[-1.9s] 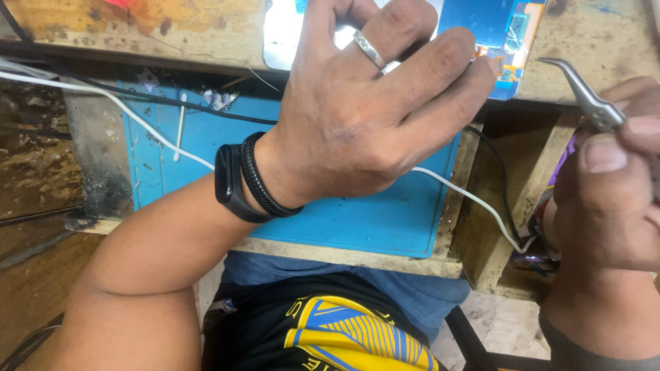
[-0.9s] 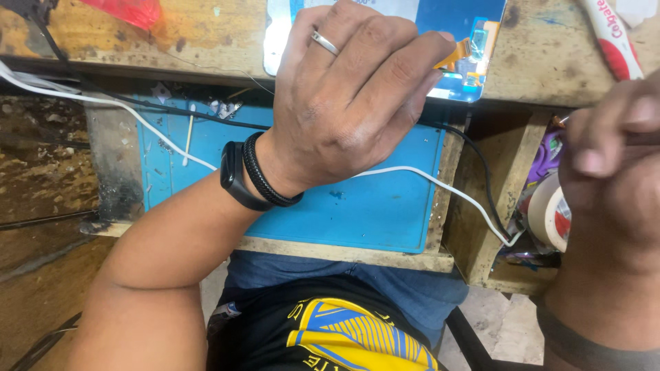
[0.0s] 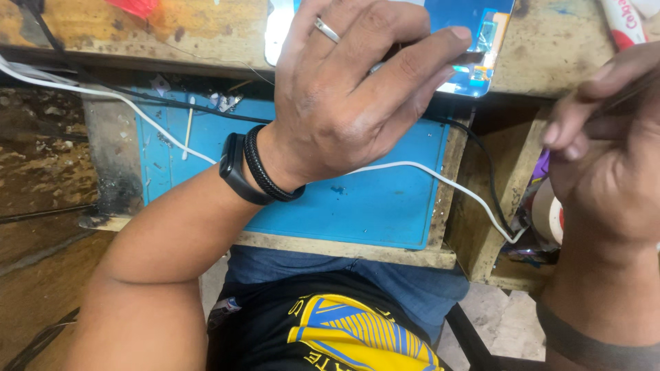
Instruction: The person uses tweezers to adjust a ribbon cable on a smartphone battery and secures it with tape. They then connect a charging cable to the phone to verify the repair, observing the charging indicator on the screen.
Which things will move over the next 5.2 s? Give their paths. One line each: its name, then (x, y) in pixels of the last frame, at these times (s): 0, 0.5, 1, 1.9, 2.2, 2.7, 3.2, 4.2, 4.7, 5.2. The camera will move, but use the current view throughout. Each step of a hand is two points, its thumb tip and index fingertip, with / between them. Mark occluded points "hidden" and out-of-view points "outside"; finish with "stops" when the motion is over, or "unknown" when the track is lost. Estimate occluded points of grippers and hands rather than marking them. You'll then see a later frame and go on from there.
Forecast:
curved metal tweezers: (629, 95) (604, 93) (579, 92) hidden hidden hidden hidden hidden hidden hidden
red and white toothbrush: (625, 21) (625, 21) (625, 21) (625, 21) (625, 21) outside (536, 103) (575, 86) (568, 81) (561, 85)
silver and blue phone display panel with ribbon cable: (390, 29) (390, 32) (388, 33) (385, 31) (384, 23) (384, 24) (389, 14) stops
left hand: (411, 73)/(447, 37) (405, 80)/(446, 57) (409, 79)/(445, 60) (403, 83)/(436, 61) (413, 81)/(447, 55) (422, 95)/(451, 41) (426, 78)/(459, 43) (418, 83)/(455, 40) (424, 80)/(453, 44) (424, 81)/(448, 45)
right hand: (655, 101)/(590, 112) (615, 105)/(581, 103) (576, 127)/(589, 100) (592, 102)/(625, 62) (628, 60)/outside outside/(658, 9) (572, 146)/(564, 107) (567, 126)/(560, 90) (563, 124)/(560, 91) (557, 127)/(552, 98)

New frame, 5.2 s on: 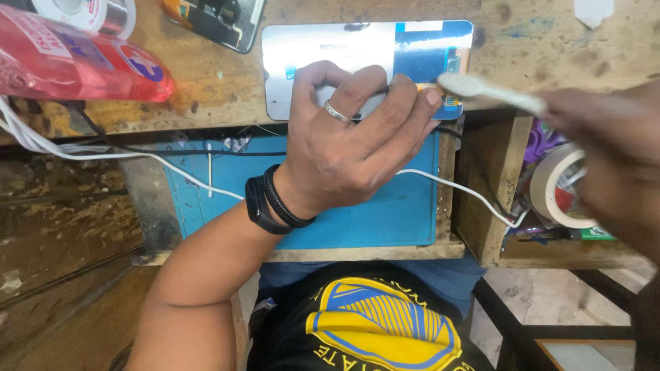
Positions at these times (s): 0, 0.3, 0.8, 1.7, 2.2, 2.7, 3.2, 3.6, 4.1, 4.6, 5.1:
red and white toothbrush: (536, 105) (530, 116) (522, 112) (611, 24) outside stops
silver and blue phone display panel with ribbon cable: (366, 70) (368, 71) (366, 64) (370, 73) (366, 71) (365, 74) (370, 79) (372, 74) (369, 72) (412, 59) (425, 51)
left hand: (410, 120)/(425, 93) (417, 112)/(431, 91) (419, 109)/(433, 84) (410, 126)/(440, 99) (414, 123)/(433, 93) (421, 126)/(406, 108) (425, 127)/(425, 104) (401, 113)/(427, 88) (406, 114)/(430, 97) (456, 111)/(484, 79) (463, 106)/(482, 79)
right hand: (542, 135)/(533, 110) (539, 130)/(537, 107) (542, 125)/(543, 105) (551, 67)/(560, 43) (494, 104)/(502, 89) (493, 95)/(500, 92) (480, 112)/(497, 94) (456, 133)/(500, 85) (457, 105)/(482, 78) (493, 117)/(523, 85) (518, 113)/(552, 82)

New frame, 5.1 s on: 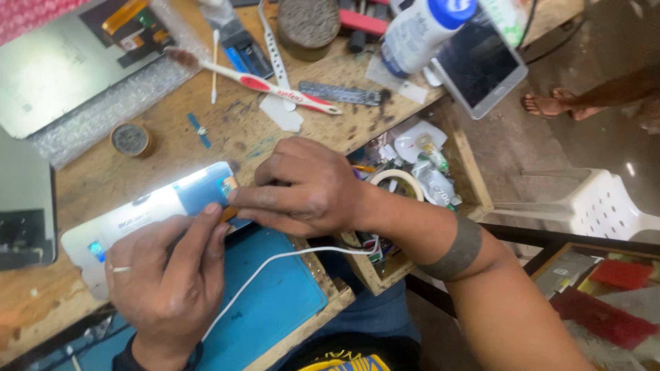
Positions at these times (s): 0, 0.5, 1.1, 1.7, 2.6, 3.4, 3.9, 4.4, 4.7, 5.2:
silver and blue phone display panel with ribbon cable: (153, 225) (156, 225) (153, 225) (122, 250) (130, 245) (131, 244) (121, 251) (134, 242) stops
left hand: (221, 226)/(211, 211) (224, 224)/(216, 202) (224, 225)/(212, 208) (186, 242)/(164, 222) (184, 245)/(162, 228) (185, 244)/(164, 231) (181, 242)/(159, 229) stops
right hand: (244, 214)/(232, 198) (248, 214)/(237, 199) (251, 213)/(259, 195) (275, 170)/(286, 157) (227, 218)/(219, 204) (229, 215)/(225, 203) (232, 212)/(227, 196) (231, 211)/(228, 198) stops

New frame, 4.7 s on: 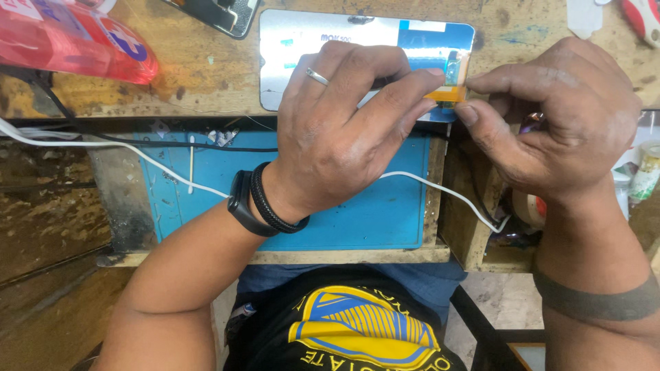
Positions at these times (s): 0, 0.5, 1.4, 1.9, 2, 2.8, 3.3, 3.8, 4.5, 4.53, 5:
silver and blue phone display panel with ribbon cable: (364, 65) (363, 67) (362, 66) (433, 31) (449, 20) (442, 43) (434, 49) (440, 42) (396, 41) (390, 49) (378, 69)
left hand: (416, 105)/(433, 72) (419, 105)/(433, 72) (415, 113)/(439, 72) (426, 331)/(433, 307) (429, 307)/(436, 286) (417, 175)/(425, 153) (376, 187)/(386, 166) (478, 88)/(512, 37) (463, 81)/(476, 49) (460, 83)/(473, 50) (455, 98)/(457, 69)
right hand: (470, 105)/(487, 88) (473, 106)/(489, 89) (458, 104)/(482, 88) (536, 82)/(569, 63) (549, 76)/(585, 56) (534, 87)/(560, 63) (517, 95)/(542, 72) (514, 91)/(540, 64) (490, 82)/(513, 59) (486, 84)/(508, 61) (472, 91)/(493, 71)

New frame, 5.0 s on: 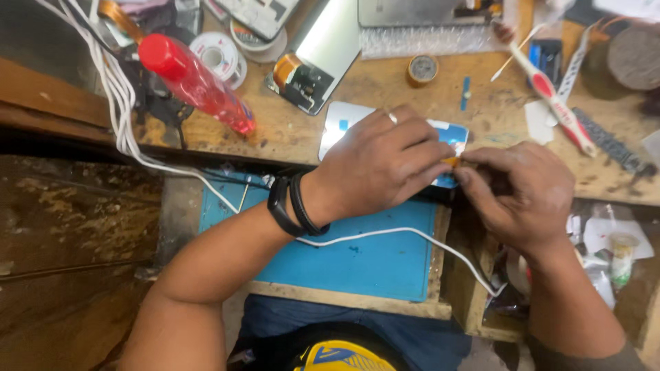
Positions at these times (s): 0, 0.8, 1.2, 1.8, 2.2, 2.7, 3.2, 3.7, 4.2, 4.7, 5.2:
red and white toothbrush: (543, 88) (543, 88) (553, 133) (569, 209) (471, 215) (529, 217) (540, 138) (518, 121) stops
silver and blue phone display panel with ribbon cable: (394, 144) (387, 141) (388, 144) (394, 139) (390, 138) (385, 143) (388, 129) (395, 129) (400, 131) (423, 145) (564, 94)
left hand: (444, 167)/(445, 148) (429, 167)/(437, 149) (422, 165)/(430, 156) (417, 181)/(428, 158) (421, 171)/(425, 159) (416, 172)/(425, 156) (420, 162)/(429, 145) (428, 162)/(443, 147) (424, 169)/(444, 161) (420, 177)/(442, 178) (421, 158)/(418, 113)
right hand: (458, 168)/(472, 156) (480, 169)/(493, 158) (546, 136)/(546, 125) (518, 211)/(520, 195) (472, 226)/(480, 218) (515, 217)/(529, 211) (523, 137)/(551, 105) (506, 126)/(560, 84) (507, 136)/(548, 98) (484, 168)/(477, 160) (575, 109)/(607, 88)

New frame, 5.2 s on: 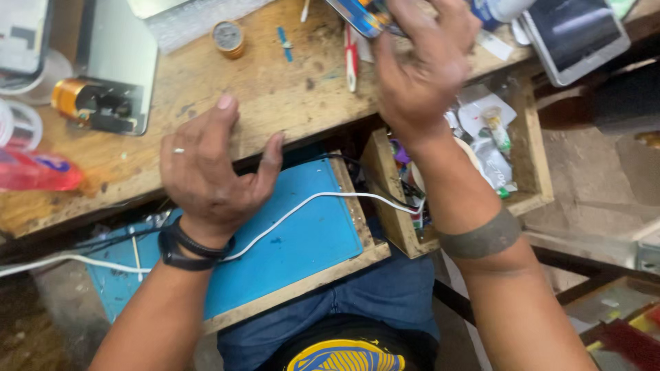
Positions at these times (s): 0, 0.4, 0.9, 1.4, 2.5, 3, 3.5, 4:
silver and blue phone display panel with ribbon cable: (361, 14) outside (358, 8) hidden hidden hidden hidden hidden
blue smartphone with cracked black screen: hidden hidden hidden (648, 151) (398, 90) (394, 87) (390, 91) (403, 84)
left hand: (275, 137)/(226, 100) (278, 140)/(244, 101) (280, 140)/(241, 93) (290, 132)/(256, 87) (334, 204)/(314, 141) (322, 187)/(297, 130) stops
right hand: (380, 24)/outside (390, 9)/outside (543, 100)/(599, 74) (632, 151)/outside (446, 68)/(346, 54) (445, 49)/(369, 56) (440, 54)/(362, 54) (455, 45)/(374, 40)

